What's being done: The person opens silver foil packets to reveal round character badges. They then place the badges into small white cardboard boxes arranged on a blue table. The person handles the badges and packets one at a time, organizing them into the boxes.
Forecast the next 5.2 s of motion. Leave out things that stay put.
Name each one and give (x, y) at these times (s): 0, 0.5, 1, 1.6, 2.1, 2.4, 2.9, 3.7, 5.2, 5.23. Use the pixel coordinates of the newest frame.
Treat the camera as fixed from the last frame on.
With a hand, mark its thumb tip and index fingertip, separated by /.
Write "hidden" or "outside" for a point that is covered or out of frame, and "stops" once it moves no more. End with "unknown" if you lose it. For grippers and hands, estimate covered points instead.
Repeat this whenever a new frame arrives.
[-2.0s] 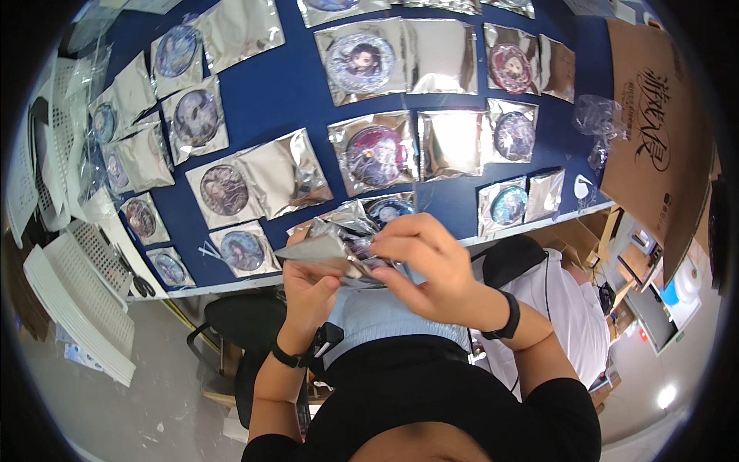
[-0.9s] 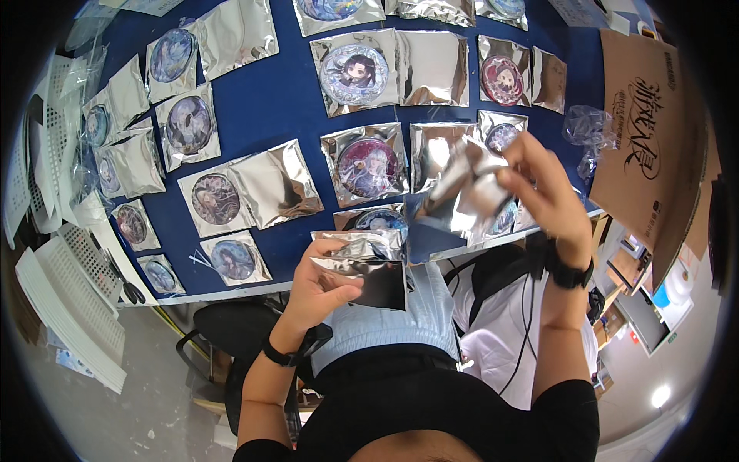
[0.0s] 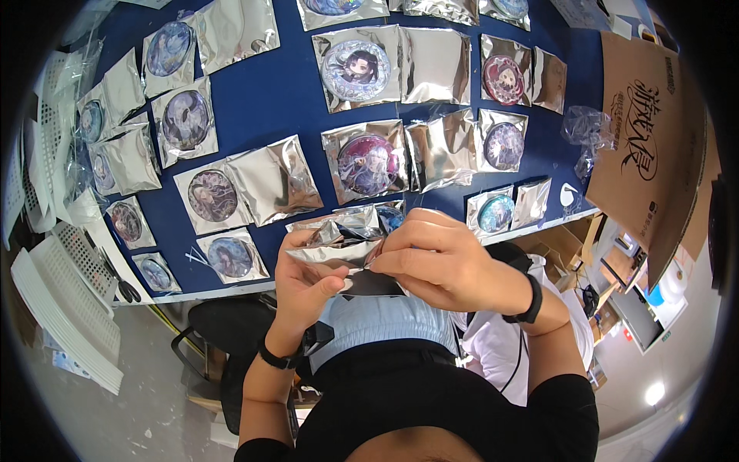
silver foil packet: (341, 254) (342, 251) (342, 250) (346, 263) (331, 253) (330, 248) (336, 251) (233, 289) (205, 287) (205, 285)
round red character badge: hidden hidden hidden hidden (387, 238) (386, 231) (376, 225) (200, 281) (179, 296) (181, 293)
left hand: (338, 281)/(311, 229) (328, 268)/(320, 228) (325, 265)/(319, 229) (331, 277)/(318, 234) (308, 263)/(304, 236) (311, 262)/(303, 229) (315, 266)/(306, 244) (220, 311)/(213, 286) (198, 302)/(190, 278) (199, 300)/(190, 277)
right hand: (398, 269)/(383, 261) (380, 276)/(379, 266) (390, 266)/(382, 258) (386, 282)/(384, 269) (416, 225)/(404, 218) (409, 214)/(390, 198) (399, 231)/(387, 185) (212, 273)/(179, 247) (182, 300)/(169, 285) (183, 295)/(170, 281)

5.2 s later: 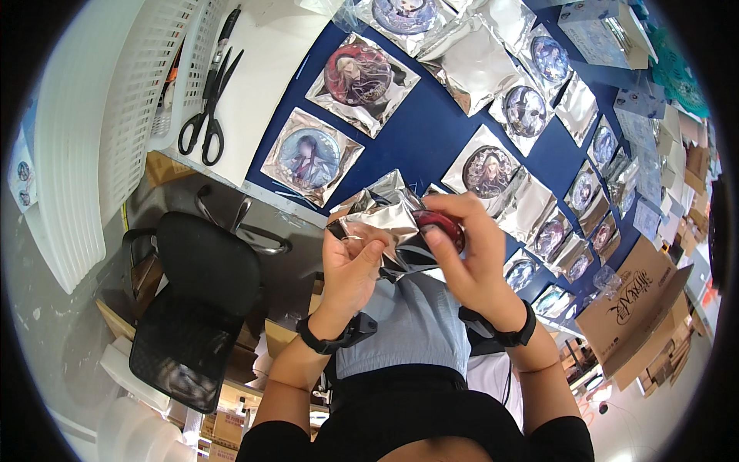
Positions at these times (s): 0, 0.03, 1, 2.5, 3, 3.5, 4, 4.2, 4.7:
silver foil packet: (383, 229) (385, 226) (418, 164) (424, 132) stops
silver foil packet: hidden hidden (338, 229) (374, 254) (365, 281) (366, 284) (374, 278) (388, 289) (471, 324)
round blue character badge: hidden hidden hidden (425, 229) (407, 277) (423, 281) (441, 282) (456, 293) (547, 330)
left hand: (381, 241)/(361, 203) (382, 240)/(361, 202) (325, 241)/(316, 204) (365, 268)/(344, 221) (359, 294)/(349, 252) (368, 301)/(358, 255) (377, 299)/(365, 249) (392, 311)/(376, 254) (466, 346)/(456, 285)
right hand: (427, 236)/(432, 208) (431, 230)/(437, 205) (441, 151)/(447, 142) (450, 225)/(439, 202) (419, 295)/(402, 253) (439, 295)/(437, 252) (451, 300)/(460, 256) (462, 312)/(476, 267) (538, 346)/(573, 308)

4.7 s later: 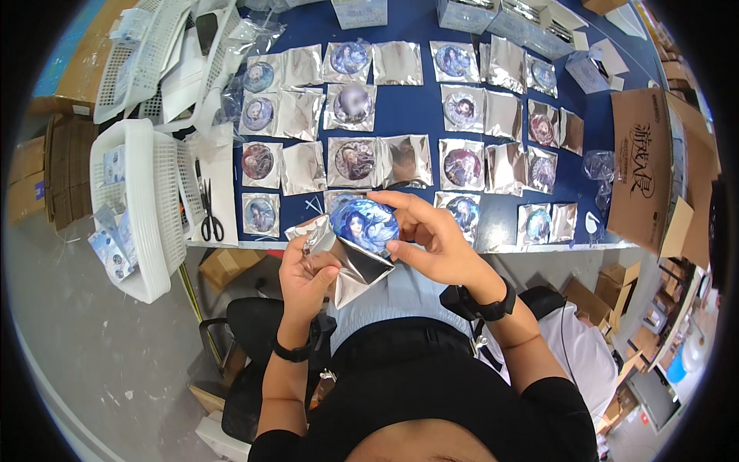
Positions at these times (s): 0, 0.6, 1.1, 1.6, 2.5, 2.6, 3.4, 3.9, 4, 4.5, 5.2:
silver foil packet: (346, 256) (370, 210) (347, 139) (402, 64) (395, 63) stops
silver foil packet: hidden hidden hidden (309, 139) (360, 167) (361, 171) (366, 214) (375, 222) (393, 229) (419, 241) (401, 239)
round blue character badge: (365, 225) (403, 172) hidden hidden hidden hidden hidden hidden hidden hidden hidden
round purple character badge: hidden hidden hidden hidden hidden hidden (427, 182) (444, 219) (453, 230) (473, 242) (439, 236)
left hand: (335, 269)/(314, 234) (367, 228)/(333, 184) (346, 161)/(314, 132) (308, 152)/(276, 133) (355, 189)/(322, 158) (356, 192)/(324, 160) (360, 241)/(327, 200) (371, 241)/(345, 204) (383, 246)/(362, 209) (411, 254)/(399, 219) (394, 254)/(376, 221)
right hand: (392, 246)/(372, 196) (435, 191)/(412, 132) (376, 139)/(376, 130) (405, 51)/(401, 47) (410, 169)/(391, 159) (412, 171)/(393, 163) (447, 146)/(434, 162) (464, 226)/(437, 182) (465, 233)/(444, 192) (484, 253)/(481, 211) (455, 240)/(449, 213)

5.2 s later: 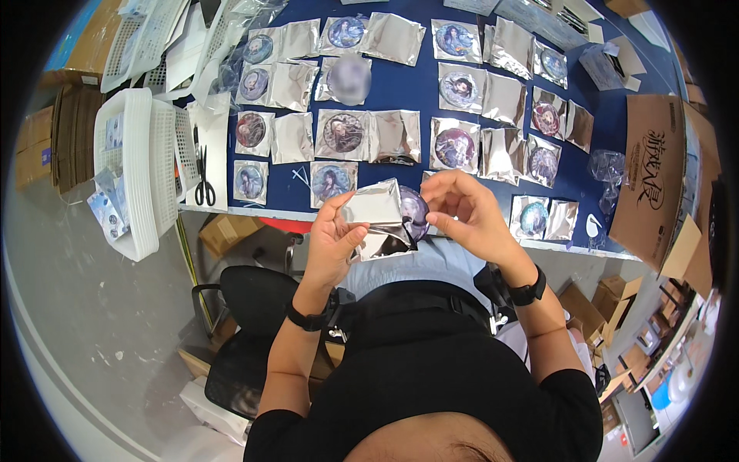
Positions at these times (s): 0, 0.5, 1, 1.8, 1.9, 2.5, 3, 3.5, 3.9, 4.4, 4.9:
silver foil packet: (375, 214) (369, 198) (378, 142) (407, 94) (410, 74) (390, 91) stops
round purple character badge: (412, 213) (407, 198) (434, 113) hidden hidden hidden hidden hidden hidden hidden hidden
left hand: (366, 228)/(354, 193) (365, 213)/(346, 176) (377, 159)/(369, 115) (399, 112)/(397, 98) (392, 112)/(386, 98) (309, 27)/(303, 20) (453, 5)/outside (447, 8)/outside (438, 8)/outside (411, 7)/outside (409, 7)/outside
right hand: (430, 219)/(425, 190) (417, 189)/(408, 173) (436, 136)/(429, 93) (434, 77)/(413, 50) (440, 69)/(418, 46) (409, 79)/(396, 67) outside (495, 5)/outside (484, 8)/(477, 3) (453, 3)/(441, 1) outside

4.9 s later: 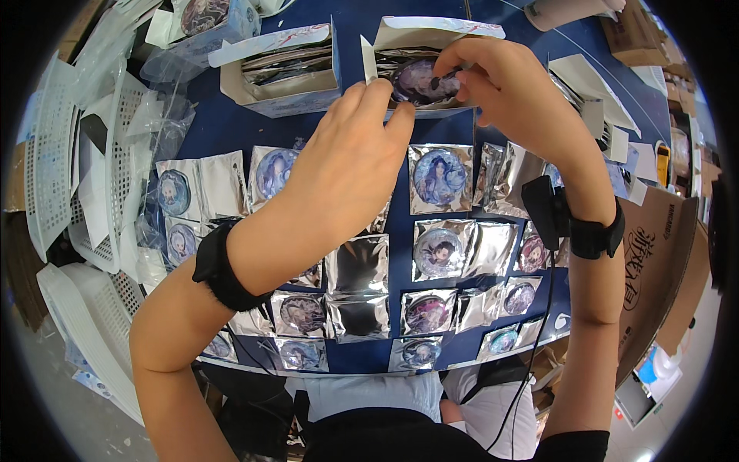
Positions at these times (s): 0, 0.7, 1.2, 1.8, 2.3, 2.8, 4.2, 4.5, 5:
silver foil packet: (358, 263) (358, 263) (358, 263) (358, 263) (349, 263) (392, 242) (489, 74) (438, 88) (402, 96)
left hand: (380, 153)/(404, 105) (382, 145)/(405, 102) (302, 244)/(320, 197) (248, 442)/(249, 414) (304, 421)/(319, 406) (309, 165)/(328, 136) (377, 111)/(384, 96) (374, 106)/(379, 86) (377, 104)/(380, 83)
right hand: (464, 67)/(444, 64) (458, 86)/(445, 81) (454, 92)/(441, 86) (366, 269)/(346, 232) (357, 264)/(346, 241) (431, 243)/(418, 235) (539, 84)/(523, 59) (498, 87)/(472, 70) (427, 95)/(416, 81)

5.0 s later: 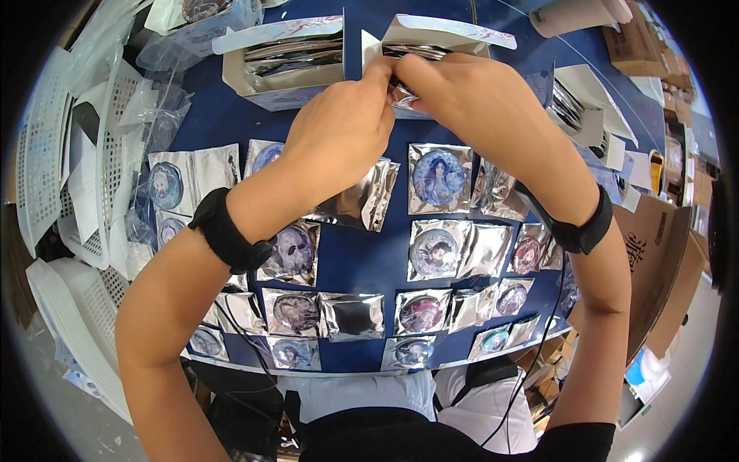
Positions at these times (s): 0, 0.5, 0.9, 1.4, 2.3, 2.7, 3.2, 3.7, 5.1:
silver foil packet: (406, 95) (416, 104) (422, 102) hidden hidden hidden hidden hidden hidden
left hand: (381, 102)/(383, 80) (377, 101)/(392, 80) (373, 108)/(397, 97) (414, 125)/(441, 100) (405, 151)/(430, 114) (401, 154)/(428, 117) (401, 155)/(432, 113) (406, 155)/(434, 112) (383, 79)/(409, 54)
right hand: (432, 95)/(423, 80) (448, 117)/(450, 117) (461, 111)/(451, 106) (512, 128)/(501, 107) (496, 137)/(479, 115) (488, 148)/(472, 129) (470, 139)/(473, 133) (474, 136)/(467, 98) (428, 98)/(429, 100)

